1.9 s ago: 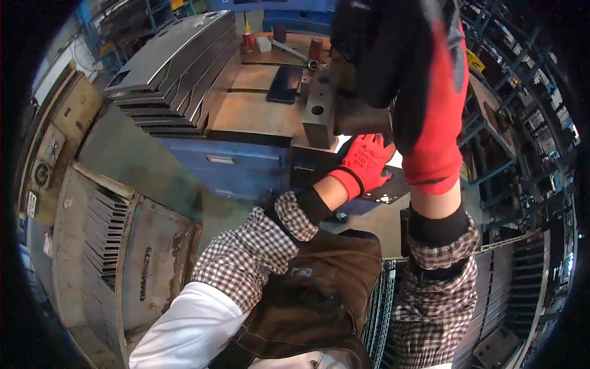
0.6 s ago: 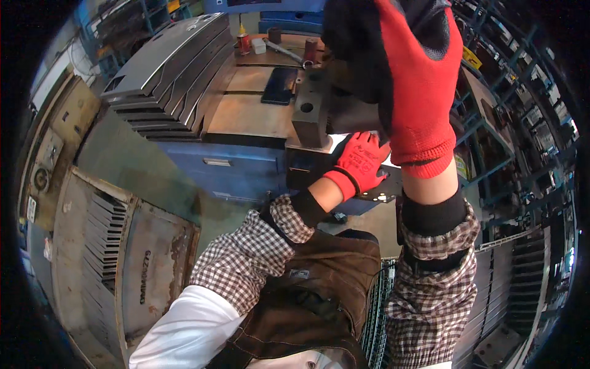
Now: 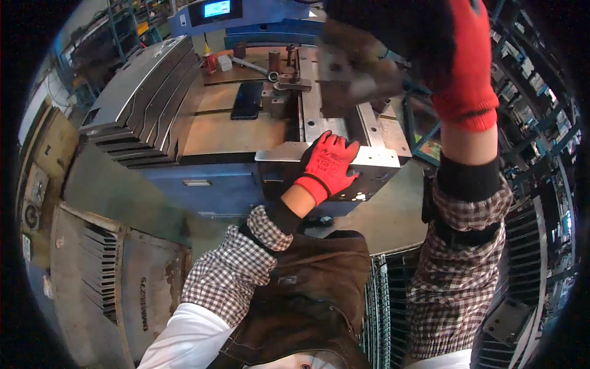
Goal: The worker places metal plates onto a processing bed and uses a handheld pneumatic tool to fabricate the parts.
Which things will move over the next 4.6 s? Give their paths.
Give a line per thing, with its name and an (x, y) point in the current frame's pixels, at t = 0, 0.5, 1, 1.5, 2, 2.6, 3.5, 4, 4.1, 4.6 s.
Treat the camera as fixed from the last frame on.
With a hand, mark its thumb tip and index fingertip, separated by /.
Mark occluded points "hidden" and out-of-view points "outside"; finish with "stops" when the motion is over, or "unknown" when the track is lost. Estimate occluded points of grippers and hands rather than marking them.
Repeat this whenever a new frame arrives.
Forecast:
black tapping tool head with spindle and handle: (378, 32) (453, 41) (450, 53) (434, 75) (433, 80) (422, 82) (422, 81) (429, 92) stops
right hand: outside (511, 33)/(490, 8) (503, 50)/(510, 23) (477, 77)/(504, 50) (467, 77)/(505, 50) (470, 74)/(503, 51) (473, 82)/(492, 48) (471, 72)/(503, 46) (465, 71)/(502, 46) (465, 79)/(501, 43)

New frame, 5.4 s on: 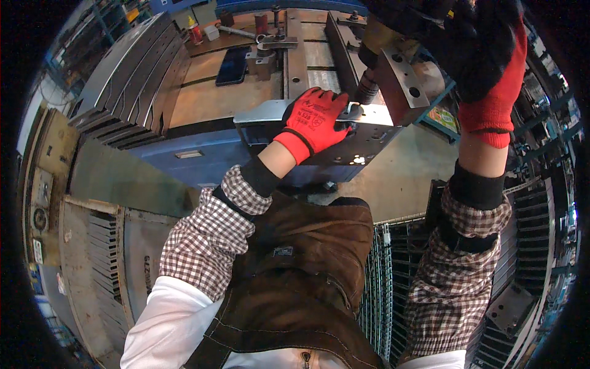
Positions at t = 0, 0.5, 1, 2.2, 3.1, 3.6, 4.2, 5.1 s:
black tapping tool head with spindle and handle: (407, 32) (404, 30) (411, 30) (412, 24) (412, 24) (412, 24) (412, 24) outside

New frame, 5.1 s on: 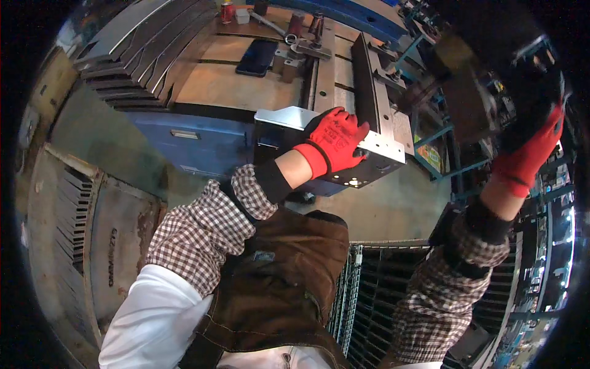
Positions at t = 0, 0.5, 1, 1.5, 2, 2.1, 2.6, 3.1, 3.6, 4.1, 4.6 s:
black tapping tool head with spindle and handle: (484, 57) (495, 28) (495, 28) (495, 28) (495, 28) (495, 28) (495, 28) (495, 28) (524, 44) (501, 41) (507, 52)
flanged steel plate with holes: (327, 149) (331, 151) (324, 170) (335, 96) (338, 103) (344, 103) (343, 96) (353, 97) (359, 95) stops
left hand: (359, 155)/(363, 124) (361, 154)/(365, 123) (227, 174)/(236, 151) (260, 72)/(276, 74) (303, 99)/(300, 41) (302, 93)/(297, 33) (266, 86)/(276, 76) (347, 133)/(359, 77) (364, 144)/(381, 94) (373, 147)/(398, 110) (409, 119)/(407, 90)
right hand: (546, 92)/(541, 74) (384, 177)/(392, 166) (399, 182)/(391, 176) (401, 98)/(394, 106) (397, 102)/(390, 110) (400, 98)/(393, 109) (409, 95)/(400, 103) (416, 98)/(409, 107) unknown

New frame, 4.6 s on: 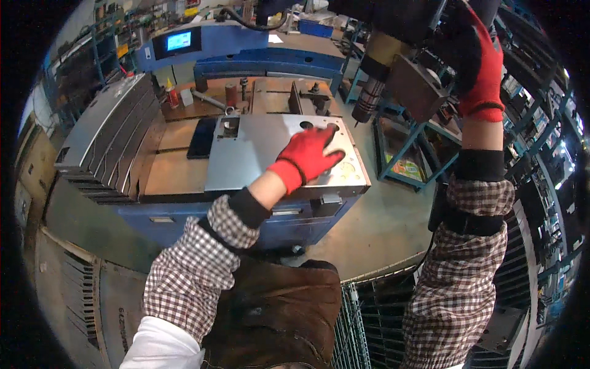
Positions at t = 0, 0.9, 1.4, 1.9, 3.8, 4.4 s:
black tapping tool head with spindle and handle: (407, 39) (406, 46) (404, 55) (396, 61) (379, 69) (391, 75)
flanged steel plate with holes: (286, 153) (287, 157) (285, 157) (279, 154) (274, 153) (283, 152)
left hand: (339, 157)/(331, 129) (340, 198)/(353, 166) (312, 196)/(315, 146) (317, 194)/(321, 145) (317, 192)/(321, 140) (320, 192)/(325, 144)
right hand: (457, 24)/(452, 7) (446, 24)/(437, 6) (468, 35)/(458, 10) (463, 49)/(454, 28) (438, 39)/(438, 12) (439, 49)/(443, 18)

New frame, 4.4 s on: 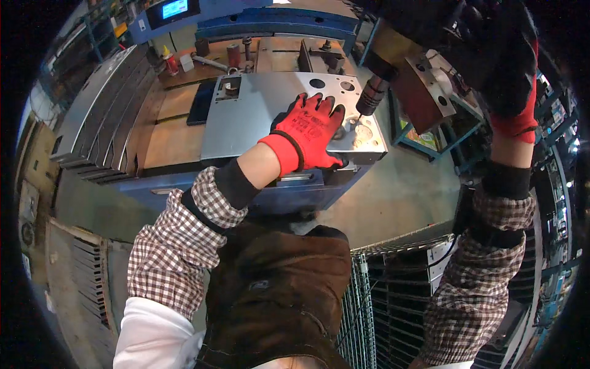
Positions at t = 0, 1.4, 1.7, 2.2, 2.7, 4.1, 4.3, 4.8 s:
black tapping tool head with spindle and handle: (420, 37) (409, 44) (415, 39) stops
right hand: (481, 19)/outside (490, 34)/(482, 9) (487, 37)/(477, 14) (482, 81)/(474, 57) (379, 136)/(379, 123) (382, 139)/(376, 132) stops

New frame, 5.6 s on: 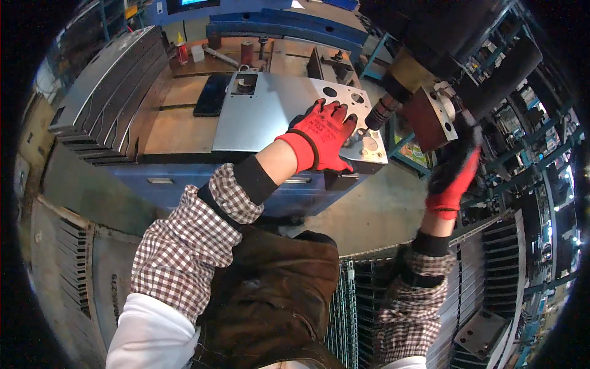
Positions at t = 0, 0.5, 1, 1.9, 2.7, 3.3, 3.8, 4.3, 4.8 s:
black tapping tool head with spindle and handle: (435, 59) (441, 55) (443, 54) (451, 38) (459, 60) (460, 76) (461, 79) (461, 82) (468, 82)
right hand: (462, 142)/(457, 124) (499, 81)/(501, 62) (503, 72)/(502, 61) (510, 46)/(504, 28) (516, 82)/(514, 60) (519, 103)/(517, 78) (518, 101)/(519, 68) (527, 111)/(526, 80) (543, 112)/(544, 87)

